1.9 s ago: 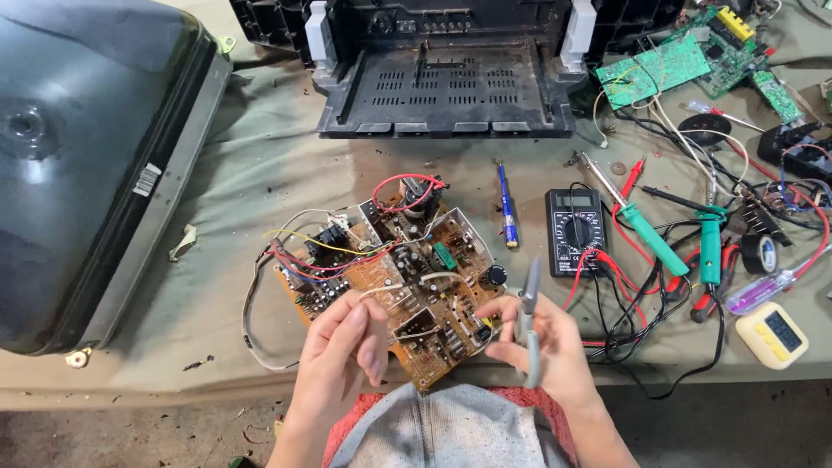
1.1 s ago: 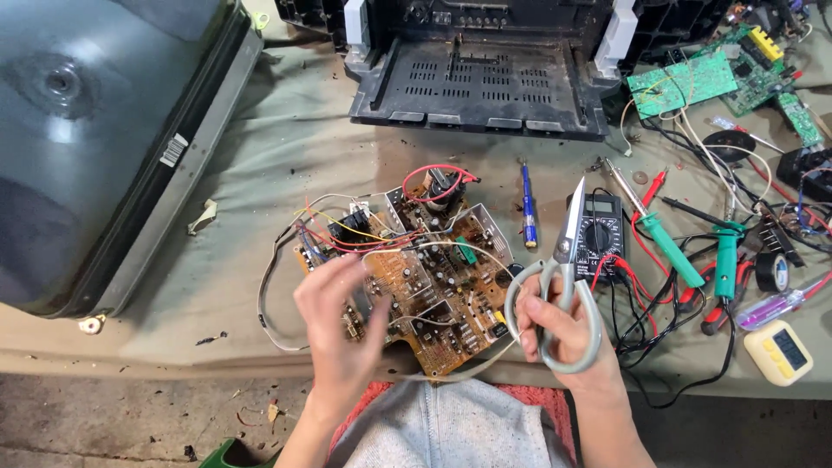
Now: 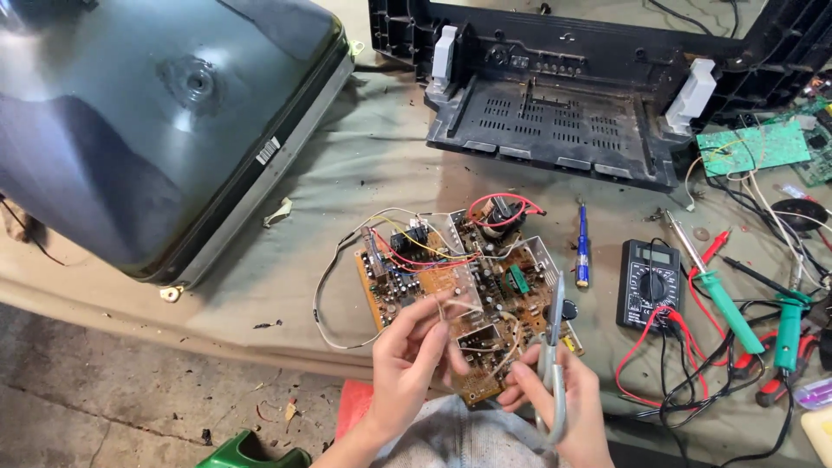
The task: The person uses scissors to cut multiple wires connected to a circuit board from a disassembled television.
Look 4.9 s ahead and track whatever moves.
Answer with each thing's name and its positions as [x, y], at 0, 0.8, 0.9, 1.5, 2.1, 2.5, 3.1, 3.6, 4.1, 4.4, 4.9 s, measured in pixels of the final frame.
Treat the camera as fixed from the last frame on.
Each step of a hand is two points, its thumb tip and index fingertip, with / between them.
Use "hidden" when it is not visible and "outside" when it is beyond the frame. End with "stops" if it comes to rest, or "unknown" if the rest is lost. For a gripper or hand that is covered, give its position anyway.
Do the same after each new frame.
grey-handled scissors: [550, 354] [504, 401] [504, 402] [536, 385] [545, 304] [535, 306] [554, 331] [599, 345] [590, 342] [575, 332] [548, 325]
thin white wire: [455, 307] [462, 361] [461, 368] [452, 365] [460, 384] [464, 391] [464, 386] [503, 372] [504, 373] stops
left hand: [444, 327]/[451, 294] [459, 352]/[470, 364] [463, 358]/[474, 366] [436, 343]/[458, 353] [518, 374]/[495, 347] [493, 345]/[503, 317] [484, 351]/[512, 331] [510, 376]/[509, 375] [515, 372]/[509, 368] [515, 375]/[518, 356] [513, 375]/[518, 363]
right hand: [514, 367]/[520, 362] [484, 423]/[487, 412] [499, 423]/[472, 381] [519, 401]/[513, 387] [530, 360]/[535, 318] [520, 362]/[531, 317] [542, 387]/[532, 346] [531, 369]/[560, 361] [522, 363]/[552, 357] [518, 364]/[541, 354] [515, 372]/[523, 363]

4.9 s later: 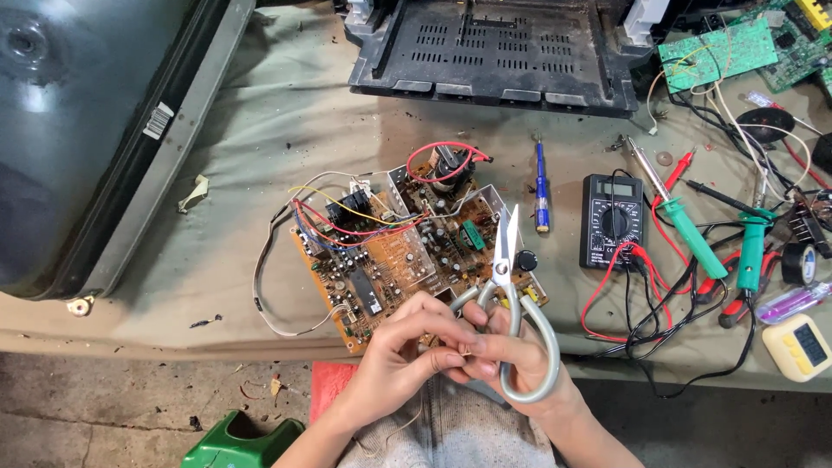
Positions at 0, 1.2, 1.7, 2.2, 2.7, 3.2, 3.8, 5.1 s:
grey-handled scissors: [502, 289] outside [810, 413] [785, 413] [471, 381] [465, 378] [464, 361] [456, 344]
thin white wire: [455, 356] [414, 362] [418, 363] [411, 358] [394, 360] [380, 345] [387, 349] [393, 341]
left hand: [464, 354]/[468, 340] [406, 322]/[400, 323] [405, 317]/[399, 318] [403, 306]/[400, 300] [381, 324]/[372, 315] [380, 331]/[374, 324] [383, 328]/[380, 332] [390, 319]/[363, 311]
right hand: [470, 345]/[479, 332] outside [805, 362]/[816, 387] [819, 367]/[774, 374] [445, 410]/[476, 387] [441, 416]/[459, 373] [434, 395]/[492, 370] [431, 362]/[488, 361]

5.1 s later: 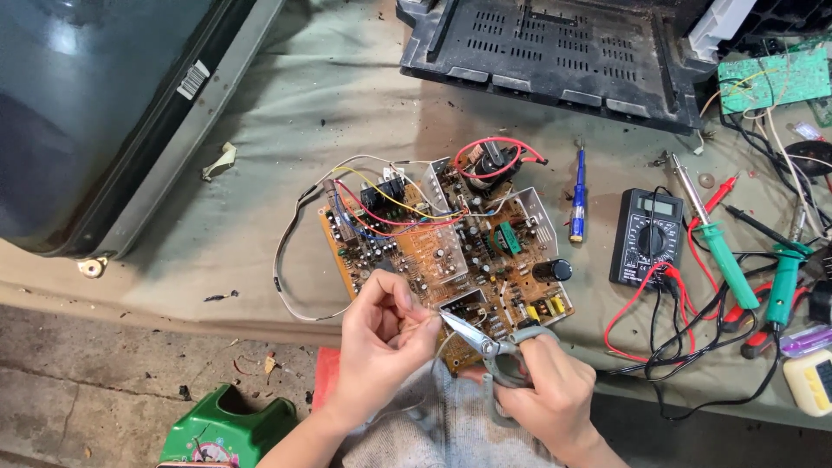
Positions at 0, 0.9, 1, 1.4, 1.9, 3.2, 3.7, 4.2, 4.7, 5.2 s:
grey-handled scissors: [494, 352] [496, 370] [498, 371] [498, 376] [502, 389] [497, 348] [488, 390] [485, 388] [485, 378] [496, 391]
thin white wire: [439, 346] [431, 343] [431, 344] [434, 347] [438, 335] [429, 310] [422, 332] [417, 334] [429, 316] [429, 326]
left hand: [437, 322]/[409, 311] [438, 345]/[414, 323] [436, 348]/[416, 326] [437, 351]/[419, 328] [438, 339]/[399, 311] [449, 313]/[439, 312] [466, 364]/[417, 344] [468, 368]/[401, 351] [473, 344]/[419, 330] [447, 325]/[442, 324]
right hand: [466, 368]/[526, 374] [473, 425]/[519, 371] [476, 429]/[521, 375] [470, 432]/[517, 381] [498, 419]/[507, 421] [463, 365]/[526, 368] [476, 416]/[486, 415] [502, 416]/[487, 412] [481, 393]/[480, 404] [545, 431]/[487, 417]

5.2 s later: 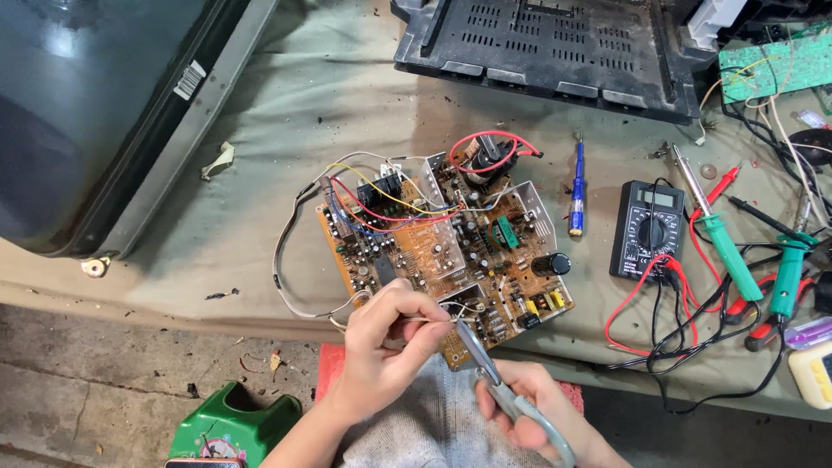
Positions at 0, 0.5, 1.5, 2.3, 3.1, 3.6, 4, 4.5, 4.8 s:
grey-handled scissors: [498, 386] [506, 393] [498, 339] [498, 357] [502, 376] [488, 368] [482, 371] [494, 339] [516, 343]
thin white wire: [429, 321] [429, 325] [434, 302] [427, 313] [436, 319] [429, 310] [428, 303] [429, 288] [441, 280]
left hand: [446, 320]/[442, 320] [448, 335]/[443, 329] [445, 301]/[445, 299] [443, 317]/[442, 314] [442, 332]/[435, 327] [454, 323]/[422, 322] [432, 304]/[404, 327] [443, 294]/[407, 299] [431, 283]/[436, 282]
right hand: [546, 427]/[490, 412] [554, 430]/[510, 443] [458, 367]/[521, 361] [466, 408]/[512, 367] [553, 393]/[508, 432] [481, 398]/[501, 384] [454, 402]/[478, 383] [493, 371]/[472, 382] [511, 376]/[492, 369]

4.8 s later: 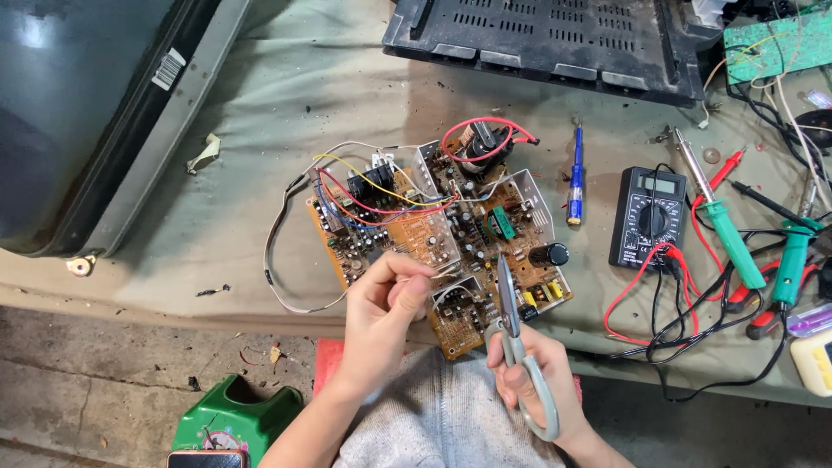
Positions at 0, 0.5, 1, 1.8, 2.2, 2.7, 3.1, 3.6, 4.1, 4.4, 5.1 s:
grey-handled scissors: [514, 338] [484, 364] [486, 354] [493, 372] [502, 386] [500, 375] [501, 375] [501, 366] [502, 373] [501, 396] [501, 415]
thin white wire: [435, 276] [434, 299] [438, 304] [438, 306] [443, 324] [421, 321] [414, 328] [409, 334] [404, 336] [406, 353] [410, 363]
left hand: [425, 279]/[430, 278] [424, 293]/[437, 300] [432, 297]/[441, 301] [430, 300]/[436, 304] [427, 320]/[440, 321] [436, 327]/[436, 334] [433, 336]/[433, 339] [433, 344]/[433, 346] [426, 346]/[429, 347] [430, 367]/[431, 368] [439, 387]/[435, 385]
right hand: [509, 373]/[490, 365] [475, 385]/[500, 384] [454, 397]/[506, 369] [470, 395]/[488, 401] [538, 421]/[494, 430] [516, 389]/[498, 396] [521, 399]/[503, 394] [475, 434]/[525, 376] [482, 422]/[518, 383] [493, 415]/[506, 418] [554, 416]/[511, 450]

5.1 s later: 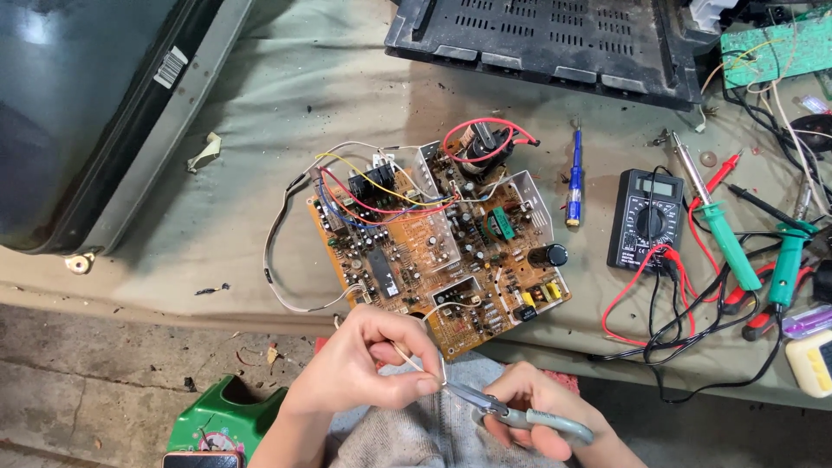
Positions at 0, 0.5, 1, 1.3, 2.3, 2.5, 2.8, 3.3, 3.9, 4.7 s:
grey-handled scissors: [502, 412] [503, 398] [494, 366] [493, 367] [484, 372] [485, 369] [508, 339] [572, 295] [567, 317] [540, 405]
thin white wire: [412, 360] [418, 342] [442, 308] [439, 307] [424, 317] [422, 319] [439, 314] [493, 345] [490, 351] hidden
left hand: [441, 384]/[437, 381] [436, 358]/[435, 357] [422, 313]/[444, 290] [453, 324]/[438, 315] [463, 344]/[401, 339] [469, 335]/[391, 336] [463, 320]/[418, 316] [486, 341]/[499, 353] [490, 346]/[492, 371] [498, 394]/[500, 342]
right hand: [555, 412]/[511, 447] [493, 427]/[495, 433] [466, 413]/[497, 390] [486, 375]/[500, 383] [488, 391]/[480, 399] [472, 381]/[479, 398] [517, 369]/[486, 386] [520, 339]/[523, 323] [500, 350]/[511, 330] [530, 445]/[543, 416]

